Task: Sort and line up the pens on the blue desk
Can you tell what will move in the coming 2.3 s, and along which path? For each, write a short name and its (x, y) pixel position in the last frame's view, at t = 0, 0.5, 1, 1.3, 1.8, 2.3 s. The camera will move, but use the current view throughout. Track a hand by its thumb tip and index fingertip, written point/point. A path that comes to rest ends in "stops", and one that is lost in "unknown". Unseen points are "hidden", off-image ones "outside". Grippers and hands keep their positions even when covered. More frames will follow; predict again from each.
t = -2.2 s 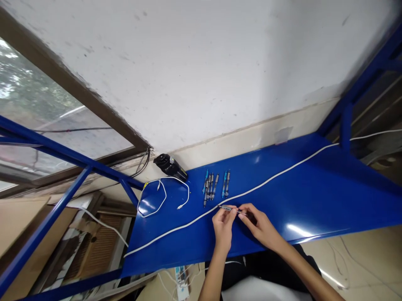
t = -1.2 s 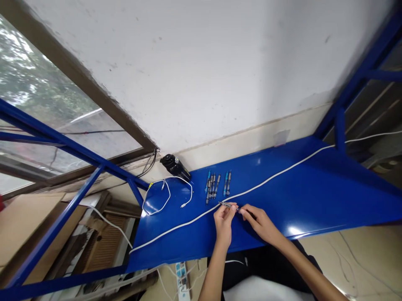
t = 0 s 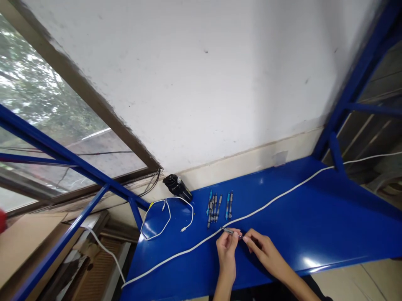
grey and black pen: (237, 234) (237, 234) (236, 235) (236, 238) (239, 254) (239, 266)
left hand: (235, 232)/(239, 233) (234, 229)/(238, 231) (229, 229)/(236, 232) (230, 230)/(238, 235) (231, 240)/(244, 252) (232, 254)/(249, 280)
right hand: (245, 238)/(248, 249) (245, 239)/(245, 247) (244, 244)/(244, 249) (245, 245)/(244, 257) (244, 291)/(238, 258) outside/(233, 298)

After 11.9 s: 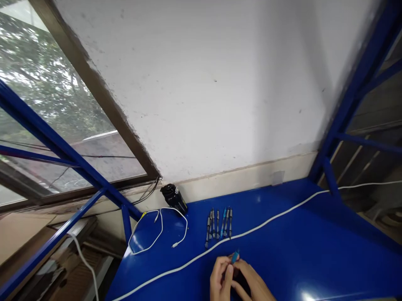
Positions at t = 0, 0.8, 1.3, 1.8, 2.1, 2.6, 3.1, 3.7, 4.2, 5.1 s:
light blue pen: (234, 262) (228, 264) (229, 263) (228, 262) (229, 263) (230, 263) (226, 262) (226, 263) (226, 265) (235, 266)
left hand: (231, 265)/(234, 265) (218, 257)/(222, 256) (221, 261)/(221, 251) (223, 259)/(222, 256) (224, 259)/(224, 261) (226, 259)/(225, 262) (213, 254)/(215, 252) (212, 254)/(213, 248) (211, 255)/(212, 250) (230, 262)/(233, 263)
right hand: (233, 283)/(227, 268) (236, 272)/(228, 274) (236, 273)/(229, 273) (237, 272)/(232, 274) (236, 272)/(230, 268) (237, 272)/(231, 273) (237, 272)/(227, 264) (236, 274)/(228, 263) (236, 274)/(233, 273) (237, 272)/(237, 274)

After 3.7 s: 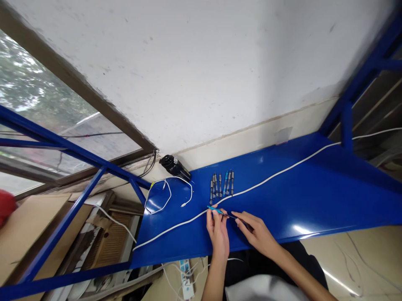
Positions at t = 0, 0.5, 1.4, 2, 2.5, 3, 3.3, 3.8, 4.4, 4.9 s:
light blue pen: (229, 215) (228, 216) (237, 216) (236, 217) (235, 217) (235, 218) (248, 209) (282, 210) (283, 212) (268, 203)
left hand: (215, 210)/(216, 205) (214, 211)/(216, 206) (232, 215)/(235, 215) (230, 214)/(234, 213) (229, 214)/(234, 214) (229, 213)/(234, 215) (233, 217)/(235, 216) (225, 212)/(232, 213) (220, 203)/(221, 199) (210, 195)/(210, 193)
right hand: (238, 223)/(230, 215) (237, 223)/(235, 221) (239, 221)/(238, 222) (239, 220)/(238, 226) (237, 220)/(237, 224) (238, 224)/(236, 226) (254, 206)/(251, 206) (295, 195)/(291, 212) (297, 198)/(294, 215) (279, 193)/(266, 197)

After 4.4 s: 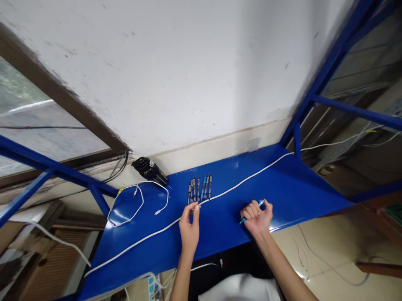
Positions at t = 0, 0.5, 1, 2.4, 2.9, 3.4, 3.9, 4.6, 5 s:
light blue pen: (252, 212) (240, 204) (216, 221) stops
grey and black pen: (189, 195) (188, 194) (185, 204) (209, 215) (210, 218) (209, 219) stops
left hand: (197, 207)/(198, 204) (187, 200)/(188, 198) (186, 207)/(188, 206) (201, 213)/(200, 205) (203, 214)/(203, 217) (197, 212)/(200, 215) (189, 212)/(193, 211) (183, 212)/(188, 207) (182, 213)/(188, 206)
right hand: (263, 198)/(261, 213) (249, 194)/(239, 199) (210, 239)/(208, 219) (219, 221)/(213, 220) (218, 224)/(212, 223) (217, 225)/(209, 220) (217, 226)/(210, 218) (218, 224)/(215, 225) (218, 224)/(215, 225)

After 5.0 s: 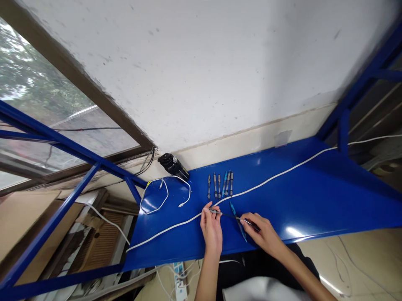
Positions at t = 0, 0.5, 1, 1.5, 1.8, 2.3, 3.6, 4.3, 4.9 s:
grey and black pen: (230, 216) (236, 218) (235, 217) (239, 218) (238, 217) (238, 217) (238, 218) (240, 218) (241, 220)
left hand: (205, 208)/(211, 202) (231, 213)/(233, 212) (229, 212)/(230, 209) (233, 214)/(235, 211) (233, 215)/(236, 211) (233, 214)/(236, 210) (233, 216)/(235, 211) (234, 216)/(237, 207) (233, 215)/(237, 215)
right hand: (243, 223)/(239, 223) (243, 224)/(241, 222) (243, 224)/(238, 222) (243, 223)/(243, 225) (243, 223)/(237, 220) (244, 222)/(240, 224) (243, 225)/(245, 224) (243, 221)/(239, 222) (245, 224)/(247, 227)

